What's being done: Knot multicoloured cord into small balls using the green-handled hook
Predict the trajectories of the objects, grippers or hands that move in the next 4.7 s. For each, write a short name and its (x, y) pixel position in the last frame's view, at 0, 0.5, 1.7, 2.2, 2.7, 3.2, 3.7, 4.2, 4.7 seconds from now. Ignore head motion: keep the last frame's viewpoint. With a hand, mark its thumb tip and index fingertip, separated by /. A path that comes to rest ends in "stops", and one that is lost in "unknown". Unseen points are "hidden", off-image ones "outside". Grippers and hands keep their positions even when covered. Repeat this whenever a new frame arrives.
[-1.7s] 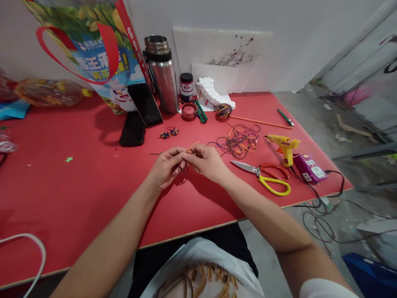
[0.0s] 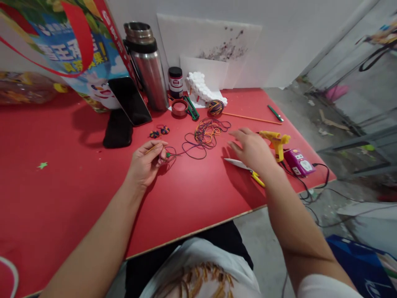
yellow and red handled scissors: (252, 172) (243, 153) (250, 157) stops
left hand: (166, 147)/(167, 145) (186, 157)/(184, 159) (141, 134)/(140, 140) (106, 129)/(106, 137) (179, 155)/(177, 159) (177, 154)/(177, 157) (164, 145)/(167, 139) (168, 145)/(179, 138) (149, 138)/(163, 132)
right hand: (227, 144)/(225, 137) (237, 151)/(243, 153) (211, 122)/(211, 127) (243, 110)/(244, 106) (174, 157)/(176, 149) (177, 156)/(181, 160) (185, 145)/(187, 149) (178, 165)/(177, 166) (191, 151)/(195, 157)

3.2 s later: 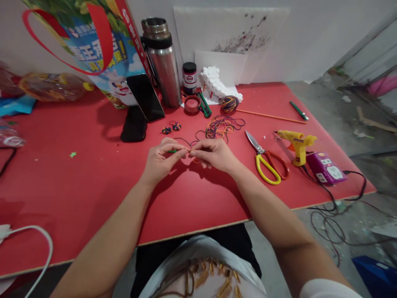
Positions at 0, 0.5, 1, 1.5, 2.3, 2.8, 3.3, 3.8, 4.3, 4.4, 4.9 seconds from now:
left hand: (187, 151)/(188, 154) (174, 142)/(178, 135) (178, 142)/(190, 135) (160, 134)/(175, 128) (194, 162)/(205, 159) (176, 142)/(185, 131) (191, 155)/(199, 147) (191, 147)/(191, 150) (178, 139)/(183, 137) (182, 142)/(185, 139) (186, 146)/(187, 135)
right hand: (187, 153)/(191, 157) (195, 142)/(197, 146) (188, 163)/(187, 164) (201, 149)/(206, 155) (199, 138)/(201, 143) (194, 149)/(198, 153) (197, 145)/(202, 150) (192, 145)/(193, 150) (188, 147)/(189, 152) (188, 146)/(190, 151) (190, 142)/(193, 147)

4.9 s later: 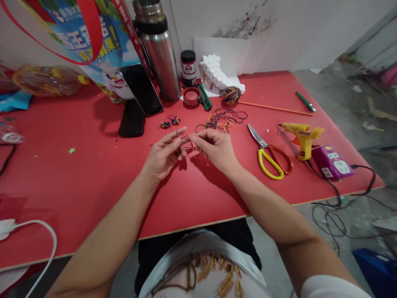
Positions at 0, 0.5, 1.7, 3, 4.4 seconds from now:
left hand: (184, 141)/(186, 129) (185, 139)/(187, 129) (187, 140)/(185, 130) (177, 134)/(175, 126) (187, 145)/(186, 137)
right hand: (188, 136)/(193, 142) (182, 148)/(181, 155) (179, 148)/(186, 149) (192, 147)/(187, 132) (196, 137)/(194, 139)

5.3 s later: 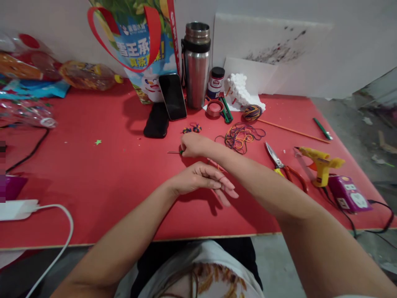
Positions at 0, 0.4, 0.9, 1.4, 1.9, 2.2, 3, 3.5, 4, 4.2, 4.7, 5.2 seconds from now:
green-handled crochet hook: (182, 152) (221, 123) (262, 142) (245, 142) (250, 141) (248, 144) (244, 146) (254, 151) (250, 154) (249, 155) (241, 159) (251, 159)
loose multicoloured cord: (239, 137) (231, 148) (248, 134) (249, 133) (252, 132) (250, 133) (245, 135) stops
left hand: (225, 187)/(233, 190) (217, 170)/(220, 169) (213, 155)/(213, 148) (212, 154)/(214, 147) (212, 155)/(212, 148) (212, 156)/(212, 148) (214, 155)/(216, 149) (214, 158)/(218, 149) (215, 160)/(220, 151) (216, 159)/(220, 150) (210, 155)/(213, 144) (216, 161)/(222, 151)
right hand: (186, 152)/(183, 152) (217, 110)/(217, 112) (258, 136)/(245, 141) (244, 141)/(233, 143) (252, 135)/(240, 138) (253, 135)/(240, 140) (249, 140)/(241, 141) (236, 149)/(236, 150) (232, 154)/(232, 156) (231, 156)/(230, 154) (224, 161)/(223, 154) (234, 158)/(232, 157)

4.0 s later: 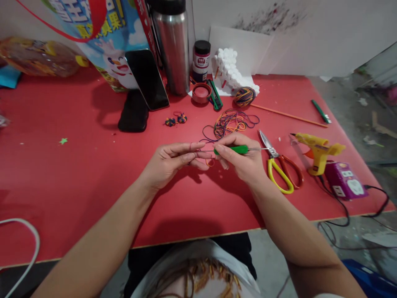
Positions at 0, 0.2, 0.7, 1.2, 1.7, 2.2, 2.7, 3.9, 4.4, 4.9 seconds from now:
green-handled crochet hook: (232, 150) (230, 151) (223, 157) (234, 156) (231, 154) (223, 161) (220, 166) (235, 157) (225, 153) (233, 157)
left hand: (198, 155)/(204, 144) (198, 154)/(203, 143) (192, 150)/(194, 136) (197, 157)/(205, 144) (196, 155)/(203, 143) (194, 150)/(193, 137) (195, 160)/(185, 147) (189, 174)/(194, 167) (194, 162)/(194, 149) (195, 162)/(200, 151)
right hand: (217, 147)/(218, 149) (215, 150)/(215, 147) (208, 156)/(205, 148) (219, 152)/(217, 151) (219, 151)/(216, 149) (210, 159)/(205, 148) (207, 166)/(201, 154) (229, 158)/(221, 158) (222, 148)/(215, 149) (222, 159)/(215, 153)

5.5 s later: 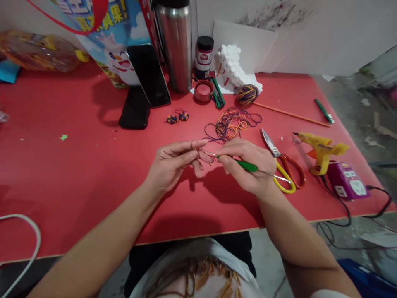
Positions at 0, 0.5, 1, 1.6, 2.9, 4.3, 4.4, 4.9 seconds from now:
green-handled crochet hook: (239, 163) (236, 156) (245, 153) (241, 154) (221, 168) (239, 155) (243, 152) (198, 157)
left hand: (203, 153)/(206, 142) (203, 154)/(208, 140) (201, 153)/(208, 138) (202, 154)/(210, 139) (193, 147)/(188, 137) (195, 151)/(202, 135) (194, 148)/(200, 131) (194, 151)/(196, 131)
right hand: (221, 157)/(214, 156) (220, 147)/(218, 148) (229, 145)/(226, 148) (225, 154)/(223, 152) (206, 169)/(199, 150) (226, 146)/(219, 148) (230, 144)/(221, 141) (192, 159)/(188, 159)

